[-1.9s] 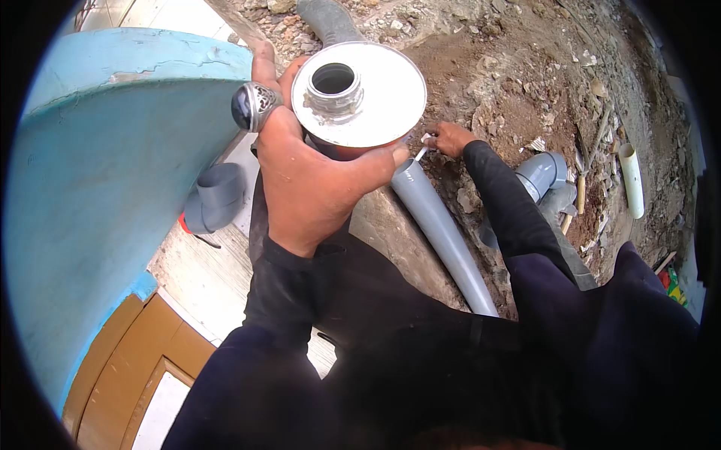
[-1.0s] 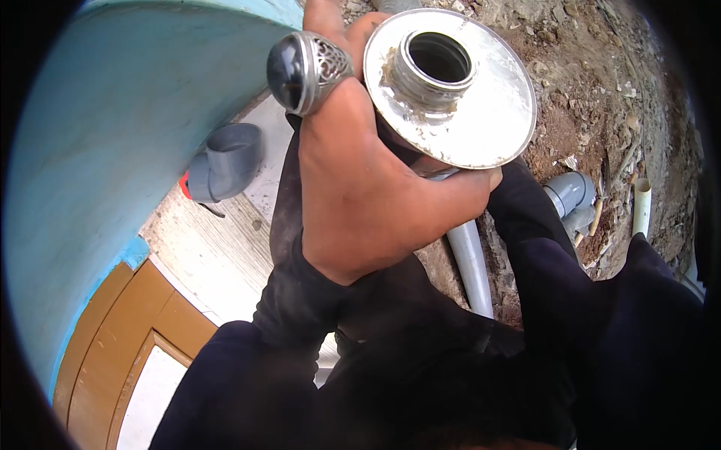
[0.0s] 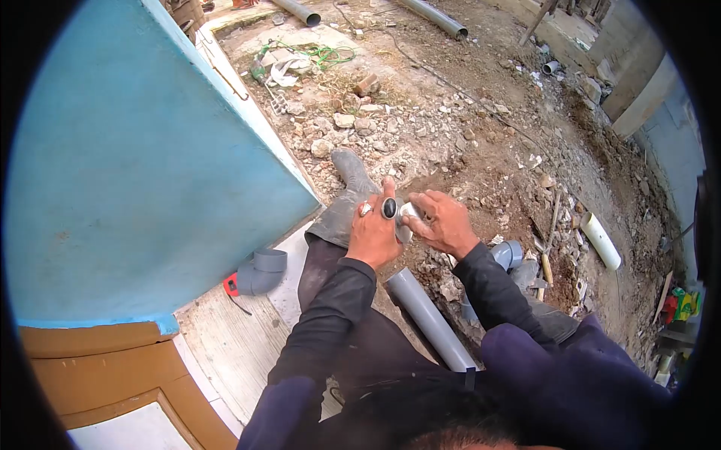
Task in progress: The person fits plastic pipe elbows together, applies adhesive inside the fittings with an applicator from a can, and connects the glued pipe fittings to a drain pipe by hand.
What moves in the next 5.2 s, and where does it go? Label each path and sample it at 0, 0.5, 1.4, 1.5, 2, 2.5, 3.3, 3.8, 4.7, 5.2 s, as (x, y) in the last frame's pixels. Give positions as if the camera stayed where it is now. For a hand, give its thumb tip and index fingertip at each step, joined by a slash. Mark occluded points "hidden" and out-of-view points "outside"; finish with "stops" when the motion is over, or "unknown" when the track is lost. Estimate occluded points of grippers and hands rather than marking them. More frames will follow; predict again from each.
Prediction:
metal adhesive can: (399, 223) (408, 231) (388, 206) (390, 205) (386, 202) (377, 199) (377, 201) (387, 206) (382, 225) (419, 232)
white cap with applicator brush: (408, 211) (425, 221) (411, 272) (403, 277) hidden hidden hidden (466, 189) (459, 212) (455, 221)
left hand: (397, 237)/(387, 180) (402, 248)/(398, 186) (390, 222)/(358, 169) (393, 222)/(362, 169) (391, 222)/(360, 171) (379, 217)/(364, 197) (379, 222)/(365, 201) (385, 225)/(362, 165) (407, 249)/(428, 210) (413, 254)/(399, 185)
right hand: (407, 220)/(410, 199) (430, 222)/(426, 214) (411, 276)/(414, 265) (404, 281)/(405, 270) (412, 255)/(416, 250) (403, 261)/(405, 257) (405, 257)/(407, 254) (475, 187)/(476, 171) (417, 249)/(424, 233) (472, 216)/(463, 209)

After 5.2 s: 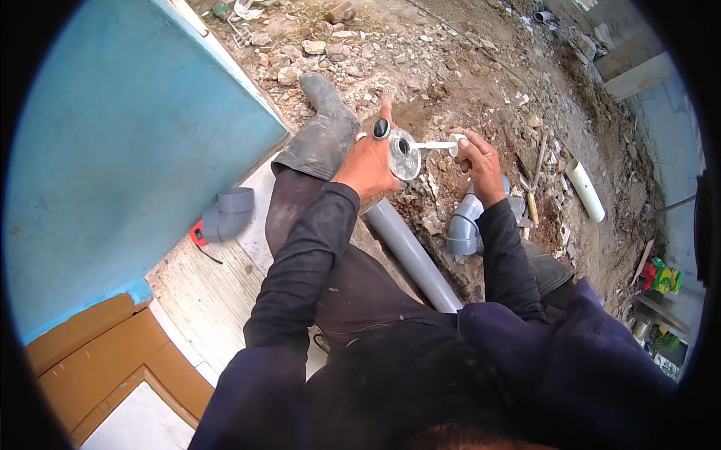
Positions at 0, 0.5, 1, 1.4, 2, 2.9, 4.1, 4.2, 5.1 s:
metal adhesive can: (402, 155) (336, 112) (333, 112) (328, 107) (317, 103) (323, 103) (337, 104) (339, 103) (326, 103)
white cap with applicator brush: (444, 145) (374, 203) (394, 193) hidden hidden hidden hidden hidden hidden
left hand: (396, 181)/(379, 102) (362, 123)/(343, 99) (361, 114)/(345, 95) (357, 114)/(342, 95) (352, 120)/(323, 96) (353, 134)/(332, 101) (357, 144)/(347, 110) (358, 143)/(344, 106) (359, 125)/(330, 95)
right hand: (463, 141)/(453, 132) (378, 209)/(381, 194) (394, 195)/(404, 191) (390, 182)/(398, 178) (375, 183)/(376, 181) (370, 186)/(371, 186) (383, 176)/(383, 180) (381, 180)/(381, 182) (393, 167)/(394, 163)

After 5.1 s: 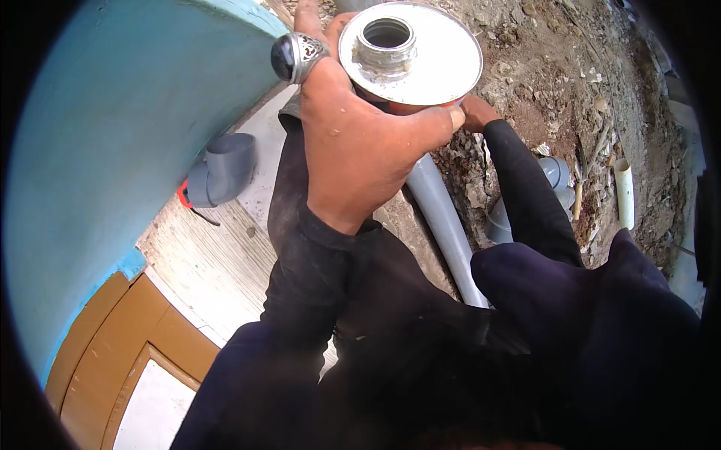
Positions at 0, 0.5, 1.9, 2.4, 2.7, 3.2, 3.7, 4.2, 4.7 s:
metal adhesive can: (410, 58) (415, 59) (264, 276) (250, 336) (257, 289) (275, 250) stops
white cap with applicator brush: hidden hidden (558, 209) (276, 400) (252, 310) (261, 263) stops
gray double-elbow pipe assembly: (546, 180) (546, 180) (546, 180) (546, 180) (546, 180) (526, 188) (564, 193) (361, 407) (223, 343)
left hand: (462, 114)/(405, 29) (444, 94)/(389, 35) (295, 284)/(247, 283) (267, 347)/(213, 377) (273, 309)/(237, 319) (298, 262)/(226, 281) (428, 390)/(392, 345) outside/(321, 423) (253, 368)/(245, 347)
right hand: (446, 119)/(446, 111) (413, 139)/(413, 118) (579, 236)/(571, 203) (290, 405)/(271, 411) (281, 327)/(255, 325) (517, 200)/(547, 206) (555, 264)/(574, 211) outside/(425, 438) (283, 288)/(257, 279)

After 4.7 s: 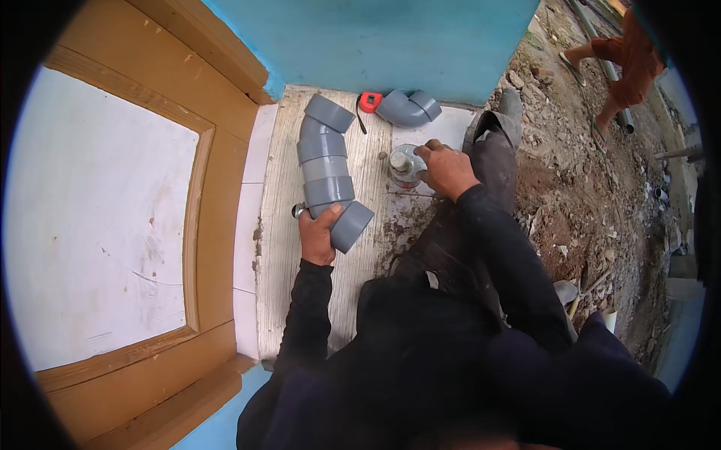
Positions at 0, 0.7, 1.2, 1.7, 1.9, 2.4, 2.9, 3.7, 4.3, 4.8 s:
white cap with applicator brush: (399, 161) (423, 139) (397, 140) (418, 151) (408, 132) (400, 149) (388, 104) (389, 132) (378, 56) (431, 123)
gray double-elbow pipe assembly: (327, 171) (358, 179) (366, 167) (369, 163) (371, 163) (363, 148) (334, 148) (315, 130) (346, 135) (313, 134)
left hand: (337, 206)/(332, 197) (350, 199)/(361, 199) (358, 191)/(372, 189) (362, 192)/(368, 184) (380, 205)/(355, 174) (341, 197)/(331, 145) (320, 168)/(339, 135) (304, 146)/(329, 119) (313, 150)/(345, 133) (274, 171)/(279, 118)
right hand: (428, 170)/(421, 150) (418, 147)/(423, 130) (395, 150)/(402, 127) (412, 164)/(419, 133) (406, 147)/(409, 114) (405, 163)/(394, 134) (383, 116)/(389, 84) (404, 148)/(379, 123) (369, 75)/(373, 37) (428, 136)/(426, 106)

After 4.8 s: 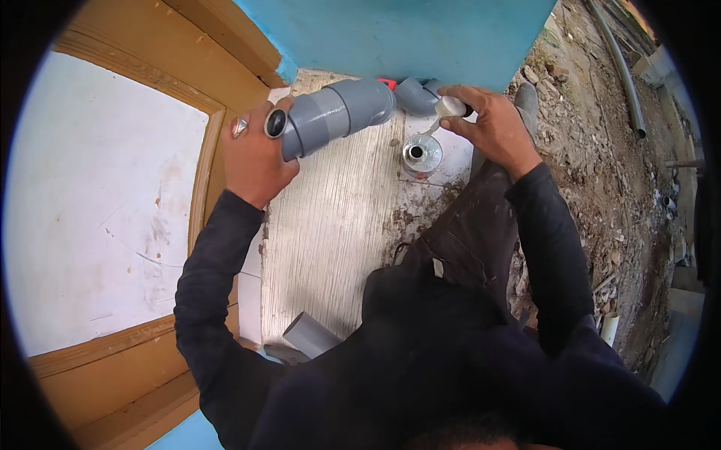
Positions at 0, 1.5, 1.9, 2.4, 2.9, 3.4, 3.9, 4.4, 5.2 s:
white cap with applicator brush: (447, 110) (445, 142) (432, 144) (445, 139) (446, 138) (447, 138) (448, 138) (428, 160) (426, 171)
gray double-elbow pipe assembly: (327, 115) (349, 114) (354, 111) (335, 106) (326, 121) (334, 114) (361, 110) (356, 99) (343, 82)
left hand: (284, 152)/(292, 98) (354, 133)/(357, 130) (363, 137)/(364, 129) (348, 138)/(346, 128) (348, 150)/(333, 142) (356, 141)/(345, 135) (376, 134)/(377, 129) (367, 140)/(375, 120) (353, 144)/(375, 104)
right hand: (444, 123)/(443, 93) (447, 148)/(455, 131) (427, 164)/(431, 138) (442, 147)/(451, 131) (416, 148)/(416, 147) (441, 142)/(442, 139) (449, 145)/(455, 125) (427, 175)/(431, 147) (427, 187)/(431, 157)

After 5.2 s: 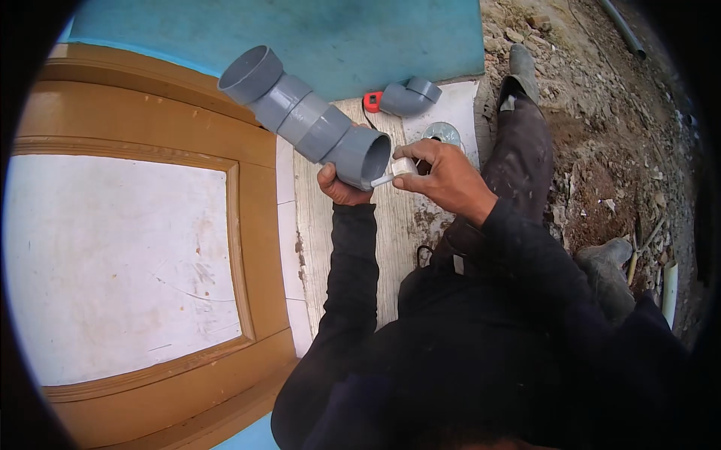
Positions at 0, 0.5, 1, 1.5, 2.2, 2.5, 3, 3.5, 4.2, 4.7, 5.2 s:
white cap with applicator brush: (398, 170) (396, 165) (376, 117) (431, 127) (442, 134) (458, 119) (410, 102) (382, 139) (401, 90) (410, 92) (396, 130)
gray double-elbow pipe assembly: (305, 118) (305, 114) (319, 126) (317, 142) (270, 128) (296, 110) (296, 104) (292, 99) (361, 110) (368, 115) (375, 105)
left hand: (327, 167)/(344, 125) (322, 151)/(333, 125) (322, 138)/(341, 127) (317, 157)/(335, 145) (304, 166)/(309, 121) (334, 140)/(331, 97) (339, 134)/(339, 83) (326, 142)/(333, 81) (336, 119)/(371, 104) (346, 121)/(382, 106) (352, 128)/(389, 103)
right hand: (401, 185)/(400, 156) (396, 179)/(397, 148) (387, 132)/(379, 108) (438, 124)/(436, 116) (441, 140)/(444, 124) (458, 121)/(463, 107) (409, 118)/(416, 88) (384, 157)/(384, 123) (398, 107)/(403, 72) (405, 106)/(416, 74) (396, 145)/(396, 109)

